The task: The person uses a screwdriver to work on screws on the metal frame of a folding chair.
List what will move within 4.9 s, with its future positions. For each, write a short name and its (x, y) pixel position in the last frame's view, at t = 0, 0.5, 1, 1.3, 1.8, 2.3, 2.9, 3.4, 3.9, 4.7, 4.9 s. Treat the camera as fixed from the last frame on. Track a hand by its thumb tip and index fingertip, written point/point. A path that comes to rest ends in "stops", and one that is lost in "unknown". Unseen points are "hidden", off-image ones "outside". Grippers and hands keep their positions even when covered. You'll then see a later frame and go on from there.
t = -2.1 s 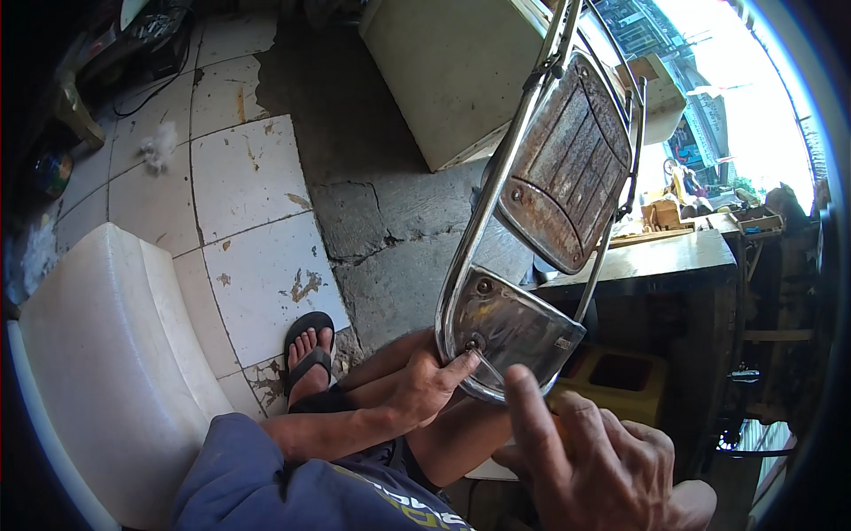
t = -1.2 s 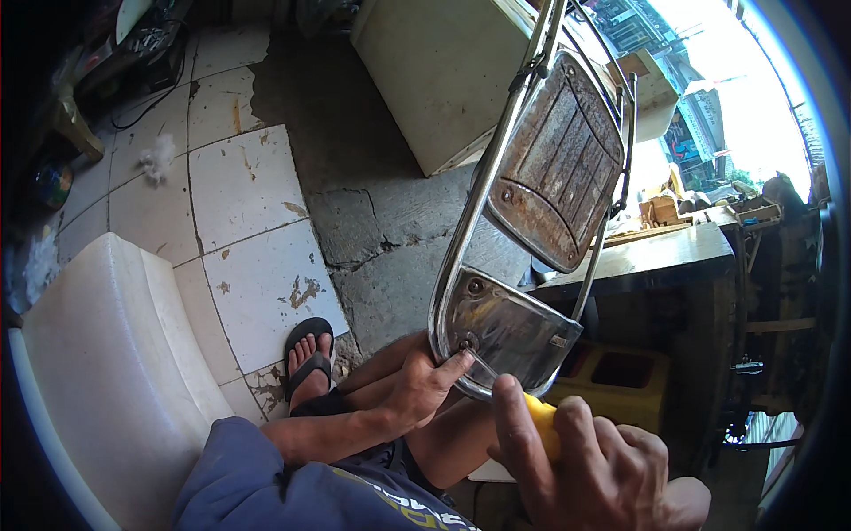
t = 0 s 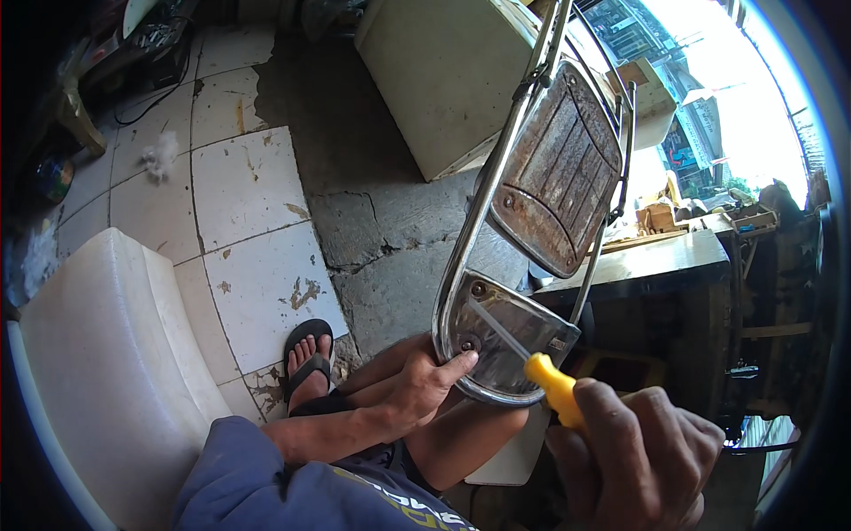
rusty metal folding chair: (547, 199) (546, 198) (543, 196) (531, 188) (545, 198) (550, 197) (549, 199) (552, 194) (539, 183) (571, 200) (558, 195)
yellow-handled screwdriver: (544, 373) (540, 335) (531, 336) (492, 298) (548, 297) (527, 308) (511, 316) (520, 332) (547, 315) (529, 322) (618, 341)
left hand: (477, 358)/(481, 341) (477, 358)/(485, 340) (474, 357)/(481, 340) (471, 355)/(478, 339) (472, 353)/(481, 339) (456, 297)/(466, 287) (470, 299)/(478, 291) (466, 296)/(475, 287) (457, 292)/(469, 284) (468, 294)/(471, 287) (456, 285)/(461, 280)
right hand: (569, 429)/(589, 383) (570, 377)/(582, 339) (566, 373)/(564, 322) (513, 362)/(512, 309) (565, 311)/(582, 254) (549, 367)/(532, 332) (536, 362)/(532, 303) (537, 362)/(548, 312) (530, 363)/(542, 333) (534, 350)/(574, 333) (636, 374)/(658, 351)

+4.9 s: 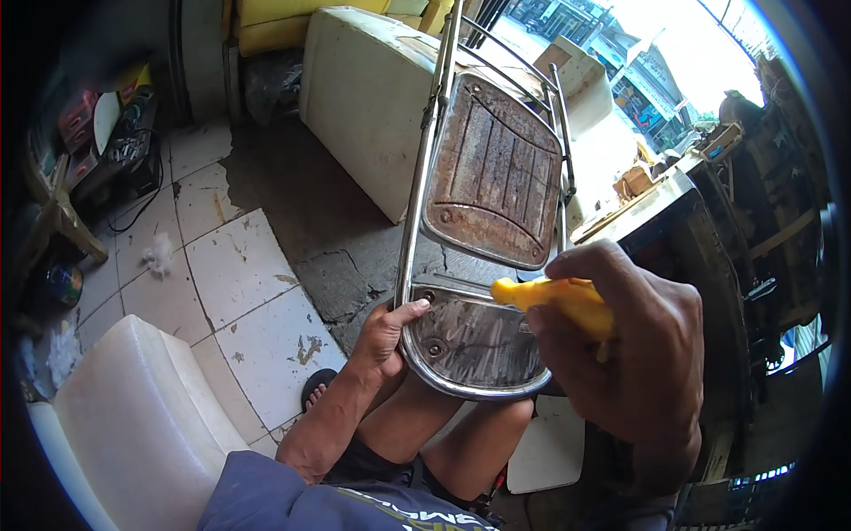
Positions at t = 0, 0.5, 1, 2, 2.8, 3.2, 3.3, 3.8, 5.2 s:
rusty metal folding chair: (489, 196) (512, 206) (505, 197) (475, 197) (465, 197) (459, 195) (463, 195) stops
yellow-handled screwdriver: (516, 293) (627, 350) (578, 346) (456, 302) (439, 299) (444, 291) (447, 298) (442, 294) (483, 377)
left hand: (422, 303)/(429, 298) (406, 296)/(405, 290) (399, 301)/(407, 296) (443, 312)/(447, 305) (452, 313)/(454, 307) (451, 311)/(452, 307) (451, 310)/(453, 306) (453, 313)/(458, 306) (445, 343)/(453, 350)
right hand: (552, 319)/(565, 290) (643, 362)/(647, 350) (594, 372)/(610, 342) (483, 320)/(489, 287) (471, 319)/(466, 281) (478, 313)/(470, 284) (470, 325)/(464, 299) (451, 326)/(444, 299) (506, 397)/(501, 367)

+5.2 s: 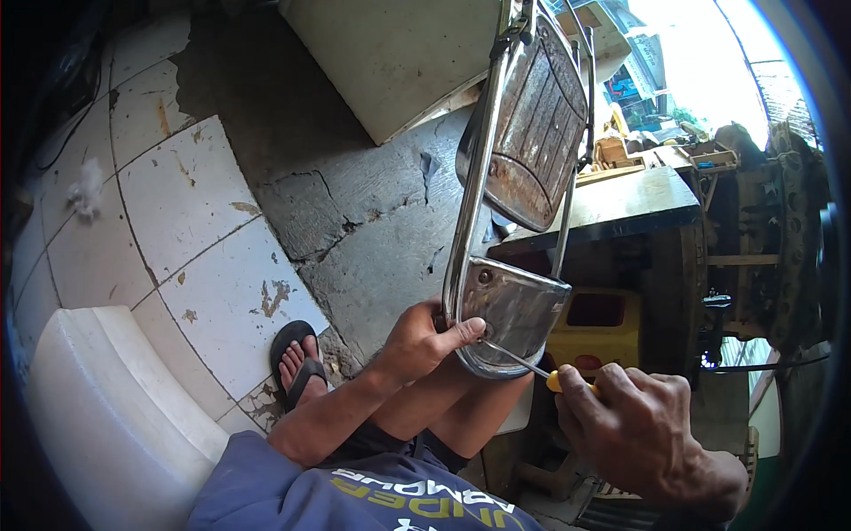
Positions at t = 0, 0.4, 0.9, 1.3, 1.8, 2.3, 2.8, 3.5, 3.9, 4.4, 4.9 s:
yellow-handled screwdriver: (555, 381) (553, 381) (551, 384) (543, 385) (544, 382) (548, 390) (541, 389) (544, 399) (547, 401) (654, 321) (582, 342)
left hand: (483, 323)/(477, 323) (483, 322)/(477, 324) (482, 322)/(476, 324) (481, 322)/(476, 324) (473, 317)/(474, 312) (465, 319)/(471, 310) (450, 312)/(463, 311) (454, 315)/(469, 313) (447, 312)/(461, 309) (393, 284)/(411, 280) (418, 210)/(401, 182)
right hand: (576, 402)/(579, 375) (571, 406)/(574, 374) (567, 411)/(569, 378) (563, 411)/(563, 378) (556, 411)/(553, 361) (564, 424)/(558, 375) (552, 435)/(555, 385) (544, 443)/(536, 392) (542, 442)/(541, 388) (661, 353)/(671, 317) (581, 355)/(589, 343)

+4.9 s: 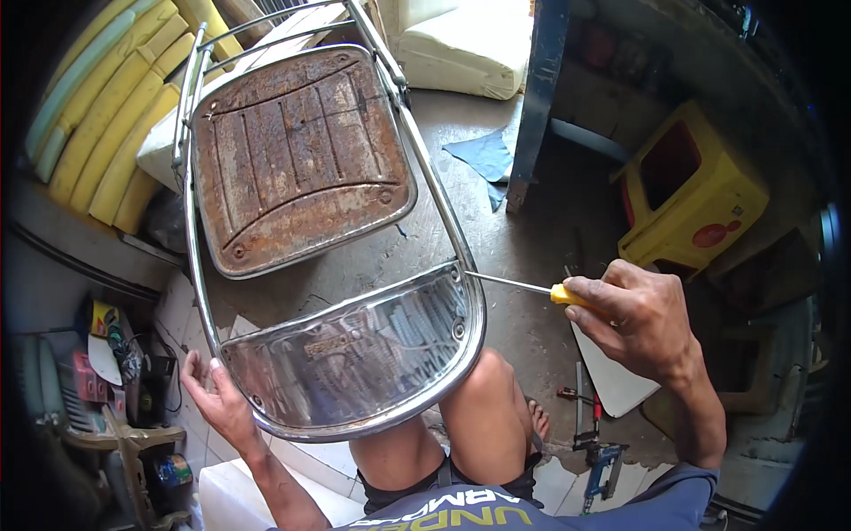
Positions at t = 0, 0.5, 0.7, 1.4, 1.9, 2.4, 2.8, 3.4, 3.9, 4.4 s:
rusty metal folding chair: (308, 186) (319, 171) (329, 169) (332, 168) (330, 169) (326, 172) stops
yellow-handled screwdriver: (561, 293) (546, 283) (546, 285) (546, 278) (539, 277) (534, 275) (545, 266) (540, 276) (537, 268) (540, 263)
left hand: (210, 362)/(207, 349) (453, 292)/(424, 275) (456, 295)/(429, 291) (452, 298)/(424, 293) (443, 309)/(429, 299) (442, 309)/(429, 301) (445, 306)/(430, 297) stops
right hand: (580, 312)/(577, 287) (562, 301)/(558, 280) (564, 302)/(559, 282) (568, 287)/(559, 275) (555, 283)/(573, 284) (555, 277)/(559, 279) (563, 275)/(568, 263) (556, 283)/(568, 278) (556, 272)/(563, 258) (553, 260)/(571, 274)

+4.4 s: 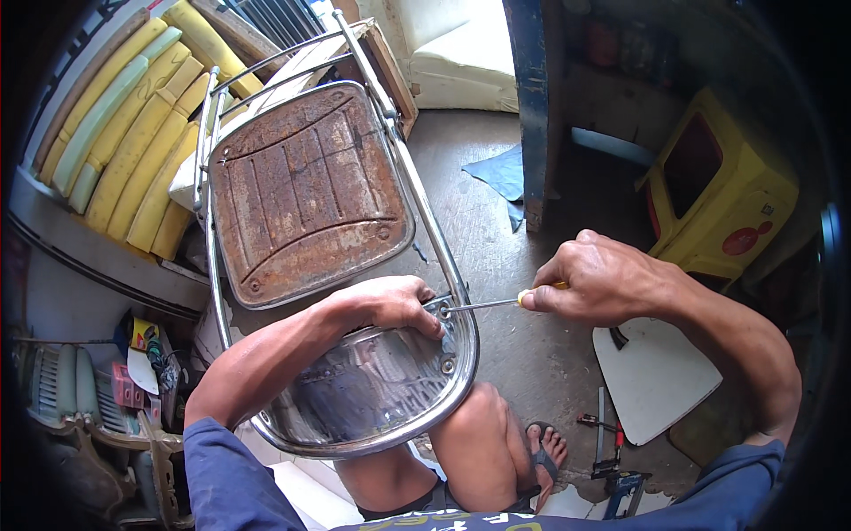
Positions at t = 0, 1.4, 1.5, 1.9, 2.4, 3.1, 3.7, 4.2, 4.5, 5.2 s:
yellow-handled screwdriver: (524, 299) (515, 377) (535, 373) (537, 378) (536, 381) (534, 380) (529, 384) (535, 380) (529, 376) (532, 374)
left hand: (439, 336)/(425, 325) (443, 335)/(439, 332) (442, 336)/(437, 334) (445, 335)/(445, 335) (447, 333)/(445, 332) (447, 331)/(447, 336) (443, 327)/(450, 335) (456, 324)/(456, 332) (463, 317)/(463, 330) (464, 313)/(466, 325)
right hand: (535, 297)/(561, 308) (545, 385)/(541, 363) (555, 365)/(564, 357) (561, 392)/(578, 374) (550, 395)/(569, 381) (546, 396)/(540, 357) (544, 403)/(535, 360) (544, 397)/(543, 366) (564, 396)/(541, 368) (567, 392)/(538, 362)

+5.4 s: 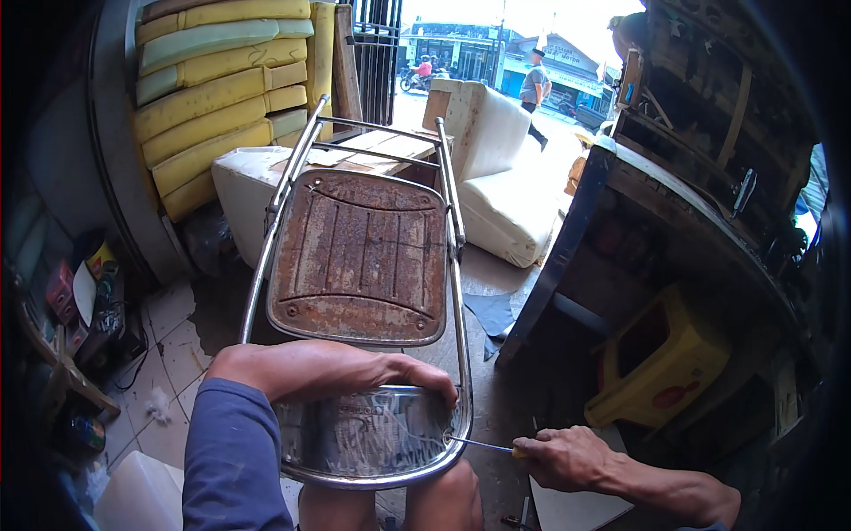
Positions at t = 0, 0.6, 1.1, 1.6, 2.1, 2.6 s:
yellow-handled screwdriver: (517, 451) (517, 448) (519, 449) (533, 437) (519, 496) hidden
left hand: (451, 404)/(447, 415) (455, 406)/(450, 416) (456, 405)/(450, 416) (450, 403)/(435, 407) (357, 385)/(324, 378) (247, 311)/(268, 316)
right hand: (527, 462)/(516, 443) (541, 459)/(526, 439) (522, 456)/(530, 452) (539, 437)/(537, 432) (526, 473)/(538, 468) (497, 339)/(481, 340)

